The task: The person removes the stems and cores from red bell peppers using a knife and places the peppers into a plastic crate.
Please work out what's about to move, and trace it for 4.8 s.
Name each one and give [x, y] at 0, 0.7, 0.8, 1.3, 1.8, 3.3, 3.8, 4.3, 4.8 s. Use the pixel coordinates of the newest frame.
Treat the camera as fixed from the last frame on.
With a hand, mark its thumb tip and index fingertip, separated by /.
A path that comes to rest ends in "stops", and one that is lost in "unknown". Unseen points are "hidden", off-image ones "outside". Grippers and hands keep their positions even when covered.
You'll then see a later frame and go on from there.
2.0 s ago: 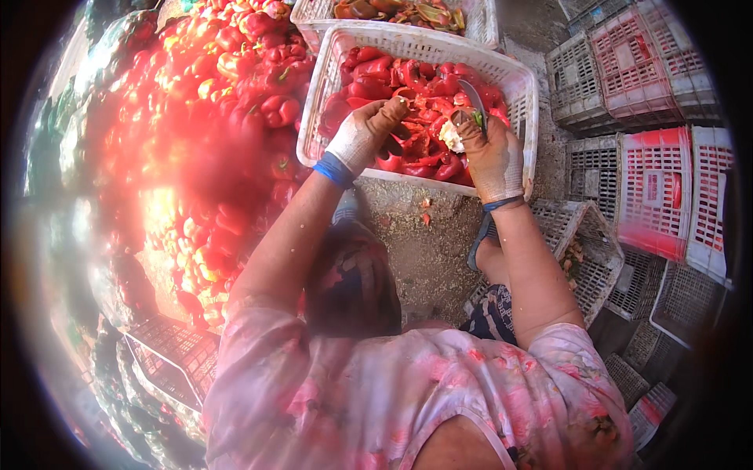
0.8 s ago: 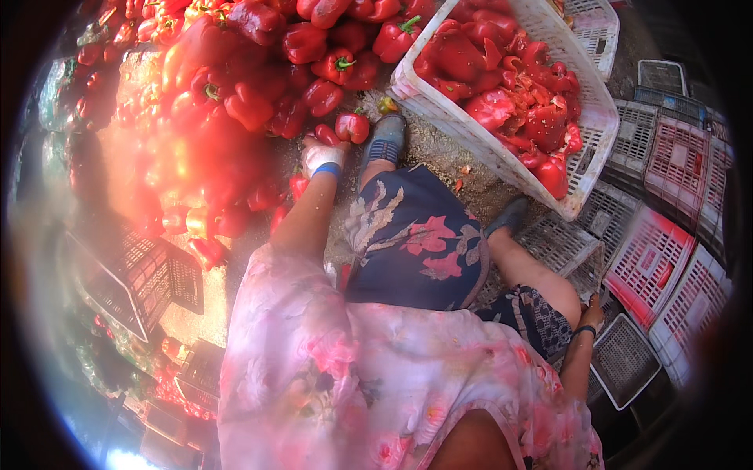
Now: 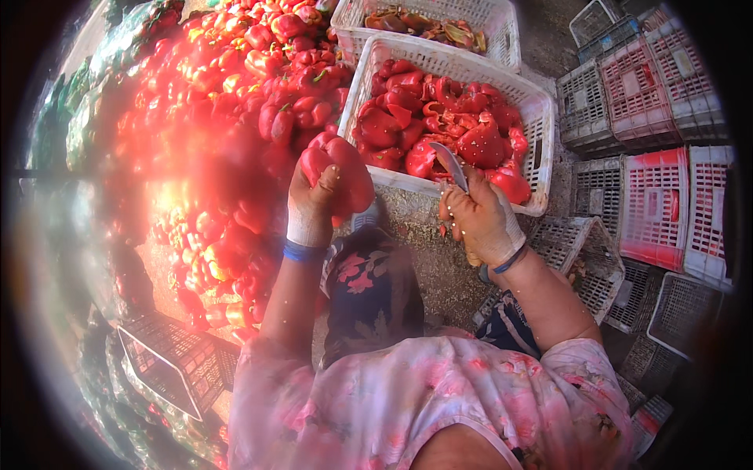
curved knife with wooden handle: [459, 186] [481, 165] [484, 164] [528, 166] [530, 167] [578, 174] [554, 162] [553, 146] [552, 145]
red bell pepper: [338, 173] [472, 119] [465, 124] [515, 138] [505, 133] [610, 125] [559, 122] [541, 121] [540, 122]
left hand: [335, 169]/[332, 150] [439, 93]/[443, 88] [417, 90]/[449, 88] [502, 120]/[502, 112] [470, 104]/[482, 104] [435, 128]/[422, 113] [500, 100]/[478, 81] [546, 129]/[530, 119] [531, 106]/[525, 119]
right hand: [454, 184]/[444, 161] [476, 176]/[489, 132] [488, 173]/[497, 128] [513, 155]/[504, 136] [541, 131]/[514, 123] [611, 137]/[593, 132] [570, 129]/[546, 134] [546, 133]/[531, 128] [546, 120]/[528, 122]

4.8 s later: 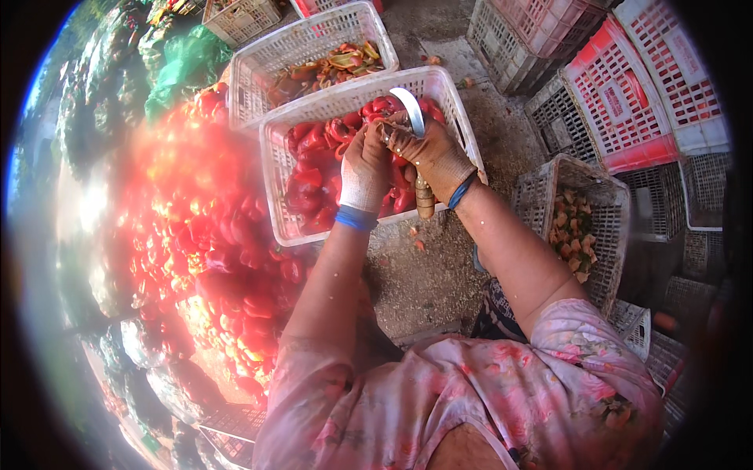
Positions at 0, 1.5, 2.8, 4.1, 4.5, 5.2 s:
curved knife with wooden handle: [419, 141] [433, 165] [608, 185] [391, 183] [410, 158] [413, 158]
red bell pepper: [386, 132] [409, 135] hidden hidden hidden hidden
red bell pepper: hidden hidden [343, 341] [348, 161] [374, 157] [370, 179]
left hand: [374, 121]/[391, 127] [406, 147]/[400, 141] [352, 340]/[339, 338] [345, 177]/[312, 163] [373, 168]/[343, 141] [340, 175]/[357, 147]
right hand: [388, 126]/[387, 134] [425, 114]/[409, 138] [590, 146]/[593, 154] [381, 194]/[370, 164] [379, 176]/[379, 128] [379, 181]/[374, 147]

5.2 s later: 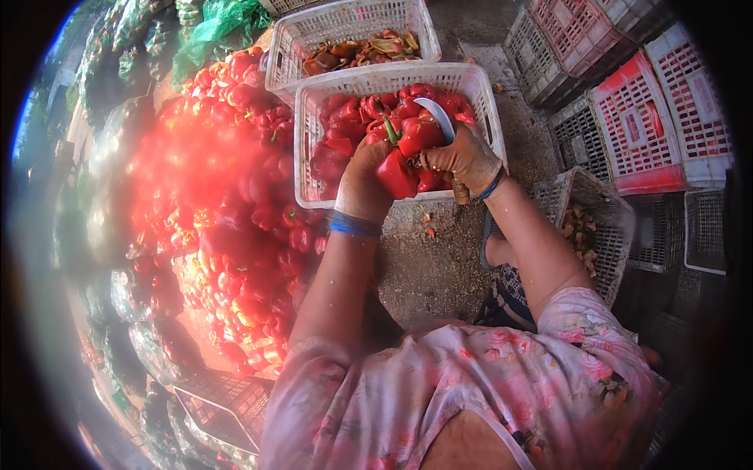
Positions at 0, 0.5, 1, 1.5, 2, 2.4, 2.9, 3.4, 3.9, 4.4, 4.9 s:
curved knife with wooden handle: [449, 141] [444, 144] [443, 143] [443, 165] [463, 153] [459, 119] [435, 139] [374, 110] [378, 113] [382, 117] [386, 121]
red bell pepper: [407, 153] [414, 149] [412, 141] [405, 126] [442, 110] [432, 117] [416, 139] [299, 145] [260, 169] [280, 153] [360, 125]
left hand: [381, 142]/[399, 121] [395, 141]/[401, 131] [415, 142]/[411, 128] [424, 153]/[407, 134] [382, 144]/[356, 121] [380, 94]/[402, 105] [402, 143]/[404, 123] [296, 145]/[297, 145] [235, 177]/[246, 168] [291, 148]/[280, 138] [386, 146]/[367, 117]
right hand: [414, 156]/[413, 125] [422, 150]/[426, 115] [438, 126]/[440, 111] [445, 113]/[421, 114] [462, 97]/[452, 107] [426, 137]/[441, 97] [413, 162]/[420, 118] [358, 120]/[356, 102] [331, 132]/[330, 124] [324, 118]/[325, 116] [361, 123]/[367, 109]

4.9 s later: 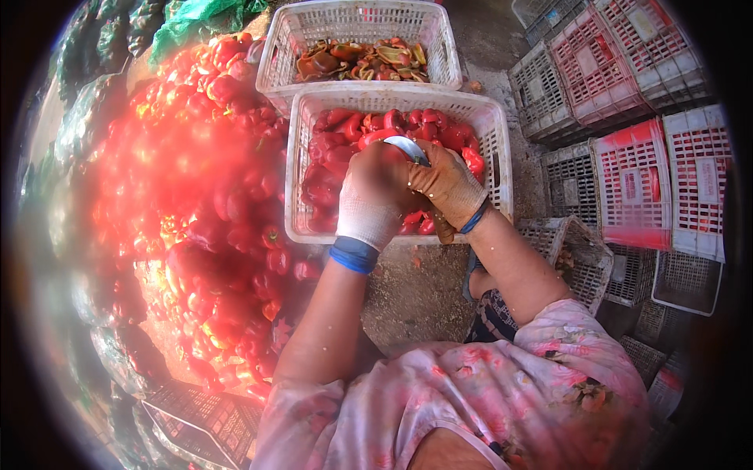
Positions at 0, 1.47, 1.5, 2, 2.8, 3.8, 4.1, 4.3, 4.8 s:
curved knife with wooden handle: [420, 164] [480, 185] [491, 182] [602, 258] [489, 246] [498, 183] [477, 155] [474, 145] [481, 143]
red bell pepper: [386, 162] [442, 174] [453, 170] hidden hidden hidden hidden hidden hidden
red bell pepper: hidden hidden hidden [304, 329] [292, 298] [403, 169] [452, 174] [456, 165] [455, 151]
left hand: [413, 191]/[394, 153] [411, 160]/[403, 148] [408, 158]/[401, 147] [253, 311]/[254, 311] [294, 298]/[278, 296] [396, 172]/[367, 146] [442, 178]/[428, 143] [451, 179]/[436, 142] [451, 166]/[438, 135]
right hand: [395, 166]/[394, 143] [470, 160]/[468, 150] [484, 156]/[481, 146] [597, 252]/[602, 253] [467, 214]/[466, 206] [463, 195]/[465, 156] [457, 159]/[459, 144] [459, 154]/[465, 139] [459, 136]/[458, 130]

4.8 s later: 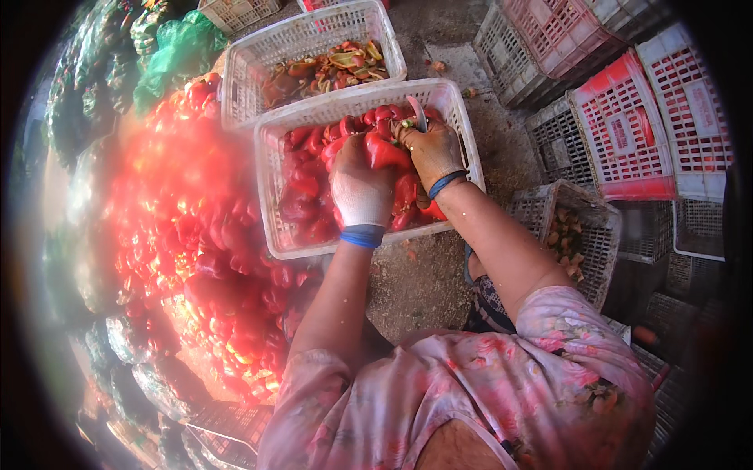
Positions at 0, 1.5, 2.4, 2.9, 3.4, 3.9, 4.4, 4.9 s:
curved knife with wooden handle: [421, 132] [376, 131] [448, 93] [438, 117] [436, 149] [613, 189] [606, 227] [507, 209]
red bell pepper: [387, 149] [359, 150] [397, 134] [392, 117] [396, 126] [590, 185] hidden hidden
left hand: [389, 164]/[368, 139] [379, 160]/[369, 142] [393, 168]/[379, 139] [286, 157]/[264, 149] [306, 142]/[285, 137] [230, 250]/[224, 244] [301, 318]/[279, 326] [295, 319]/[289, 322]
right hand: [395, 131]/[395, 125] [371, 144]/[369, 130] [423, 87]/[428, 89] [415, 93]/[417, 97] [423, 109]/[420, 123] [595, 164]/[599, 175] [606, 203]/[606, 213] [482, 169]/[485, 157]

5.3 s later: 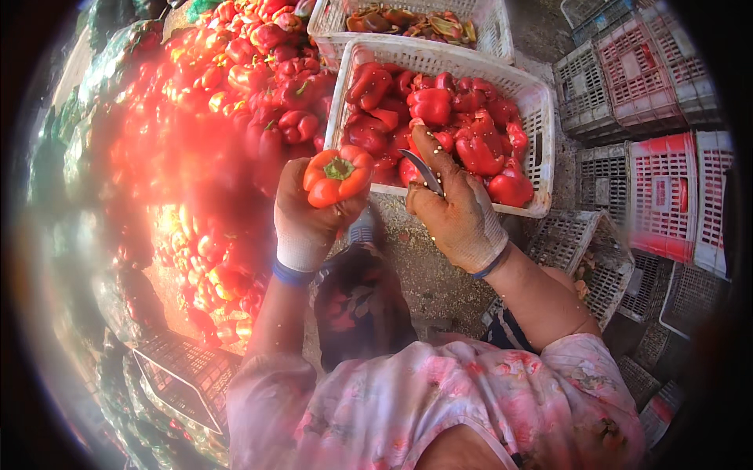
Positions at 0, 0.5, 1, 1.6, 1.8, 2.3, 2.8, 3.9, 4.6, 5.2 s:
curved knife with wooden handle: [431, 181] [496, 172] [538, 143] [560, 139] [531, 145] [525, 121] [526, 127] [541, 127] [638, 268] [391, 292]
orange-red bell pepper: [338, 175] [457, 91] [523, 142] [494, 102] [514, 110] [510, 116] [497, 117] [534, 113] [495, 181] [495, 181]
left hand: [364, 188]/[329, 166] [477, 96]/[442, 74] [500, 120]/[513, 120] [491, 124]/[477, 101] [494, 131]/[494, 117] [496, 137]/[492, 131] [467, 109]/[465, 100] [528, 111]/[520, 114] [307, 192]/[310, 185] [280, 269]/[280, 269]
right hand: [425, 187]/[423, 132] [482, 173]/[489, 123] [516, 149]/[529, 116] [534, 116]/[522, 108] [526, 104]/[503, 115] [517, 104]/[508, 111] [516, 114]/[506, 119] [541, 107]/[521, 111] [631, 254]/[632, 247] [358, 274]/[361, 265]

